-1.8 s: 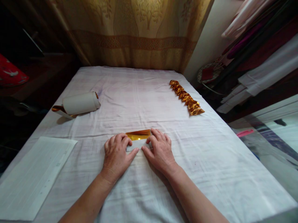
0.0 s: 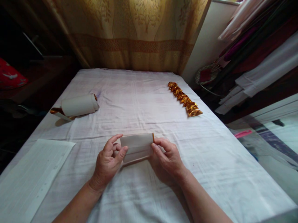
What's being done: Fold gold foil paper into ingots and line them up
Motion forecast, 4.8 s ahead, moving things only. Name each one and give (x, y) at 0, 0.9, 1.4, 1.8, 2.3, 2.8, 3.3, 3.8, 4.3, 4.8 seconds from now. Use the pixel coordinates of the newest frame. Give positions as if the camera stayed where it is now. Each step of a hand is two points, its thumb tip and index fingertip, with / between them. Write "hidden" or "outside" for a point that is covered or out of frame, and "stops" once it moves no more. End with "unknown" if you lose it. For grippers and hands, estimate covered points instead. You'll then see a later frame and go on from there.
gold foil sheet with white backing: (137, 147) (136, 142) (136, 143) (137, 143) (135, 143) stops
left hand: (125, 147)/(121, 136) (136, 162)/(138, 147) (135, 159)/(138, 149) (133, 155)/(136, 152) (130, 151)/(135, 145) (142, 165)/(144, 151) stops
right hand: (153, 144)/(149, 145) (151, 151)/(146, 138) (147, 152)/(143, 150) (146, 148)/(144, 149) (146, 143)/(144, 146) (145, 142)/(145, 145) (146, 142)/(145, 145) (145, 143)/(145, 145) (146, 143)/(145, 140) (146, 144)/(145, 145)

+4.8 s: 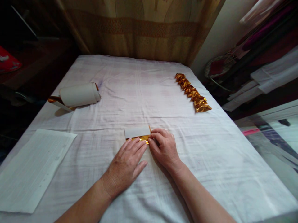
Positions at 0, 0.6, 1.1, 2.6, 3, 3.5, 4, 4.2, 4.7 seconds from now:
gold foil sheet with white backing: (138, 135) (138, 135) (138, 135) (138, 138) (138, 136) (138, 137) (141, 140) stops
left hand: (145, 160)/(148, 145) (145, 160)/(148, 145) (145, 160)/(148, 145) (126, 165)/(129, 149) (130, 165)/(130, 147) (128, 162)/(128, 150) (133, 147)/(132, 140) stops
right hand: (151, 139)/(149, 139) (152, 141)/(149, 139) (151, 140)/(149, 139) (153, 139)/(149, 139) (132, 165)/(128, 145) (152, 156)/(147, 140) (150, 146)/(149, 136) (150, 145)/(149, 134) (152, 143)/(151, 134)

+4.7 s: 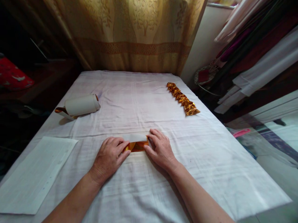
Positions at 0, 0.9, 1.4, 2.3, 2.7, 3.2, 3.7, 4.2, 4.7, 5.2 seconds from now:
left hand: (129, 150)/(129, 144) (131, 153)/(130, 144) (128, 150)/(128, 149) (132, 152)/(131, 152) (132, 149)/(130, 152) stops
right hand: (147, 145)/(146, 137) (139, 150)/(135, 148) (141, 146)/(137, 144) (137, 151)/(139, 155) (138, 149)/(139, 152) stops

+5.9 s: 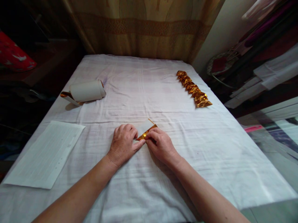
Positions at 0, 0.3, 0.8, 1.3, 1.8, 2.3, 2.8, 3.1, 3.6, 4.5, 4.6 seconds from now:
left hand: (142, 139)/(136, 139) (139, 138)/(136, 137) (135, 137)/(136, 136) (140, 137)/(136, 136) (142, 139)/(142, 137) (143, 137)/(143, 135) (137, 134)/(137, 134) (137, 135)/(136, 134) (143, 151)/(146, 140) stops
right hand: (147, 138)/(145, 141) (147, 138)/(145, 141) (145, 139)/(140, 138) (146, 138)/(140, 137) (159, 134)/(152, 132) (156, 136)/(150, 131) (150, 136)/(146, 131) (152, 133)/(148, 133) (150, 141)/(148, 139) (150, 134)/(152, 136) (150, 134)/(152, 136)

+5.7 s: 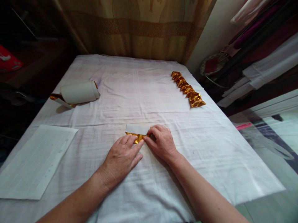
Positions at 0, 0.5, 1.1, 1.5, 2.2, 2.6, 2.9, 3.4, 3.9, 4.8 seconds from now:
left hand: (140, 154)/(143, 141) (140, 154)/(143, 142) (139, 155)/(143, 142) (139, 151)/(143, 142) (131, 140)/(131, 135) (132, 140)/(130, 141) (131, 140)/(130, 141) (130, 137)/(129, 134) (131, 138)/(131, 137) (136, 144)/(138, 137)
right hand: (144, 136)/(148, 137) (148, 133)/(147, 135) (143, 133)/(147, 135) (146, 139)/(143, 137) (141, 144)/(143, 138) (142, 142)/(143, 139) (145, 137)/(144, 139) (145, 135)/(146, 136) (141, 139)/(138, 131) (141, 149)/(142, 132)

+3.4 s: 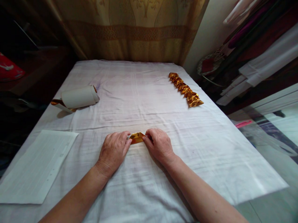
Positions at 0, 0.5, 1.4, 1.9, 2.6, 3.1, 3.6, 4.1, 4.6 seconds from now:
left hand: (129, 139)/(129, 136) (130, 140)/(130, 138) (136, 145)/(137, 139) (127, 159)/(130, 142) (134, 143)/(133, 139) (136, 140)/(138, 134) (141, 145)/(144, 144) (131, 145)/(135, 144) (132, 151)/(135, 148)
right hand: (144, 136)/(146, 137) (141, 140)/(137, 133) (141, 151)/(141, 133) (141, 150)/(141, 134) (146, 146)/(144, 137) (147, 146)/(144, 137) (146, 146)/(144, 137) (144, 148)/(139, 145) (140, 153)/(138, 152)

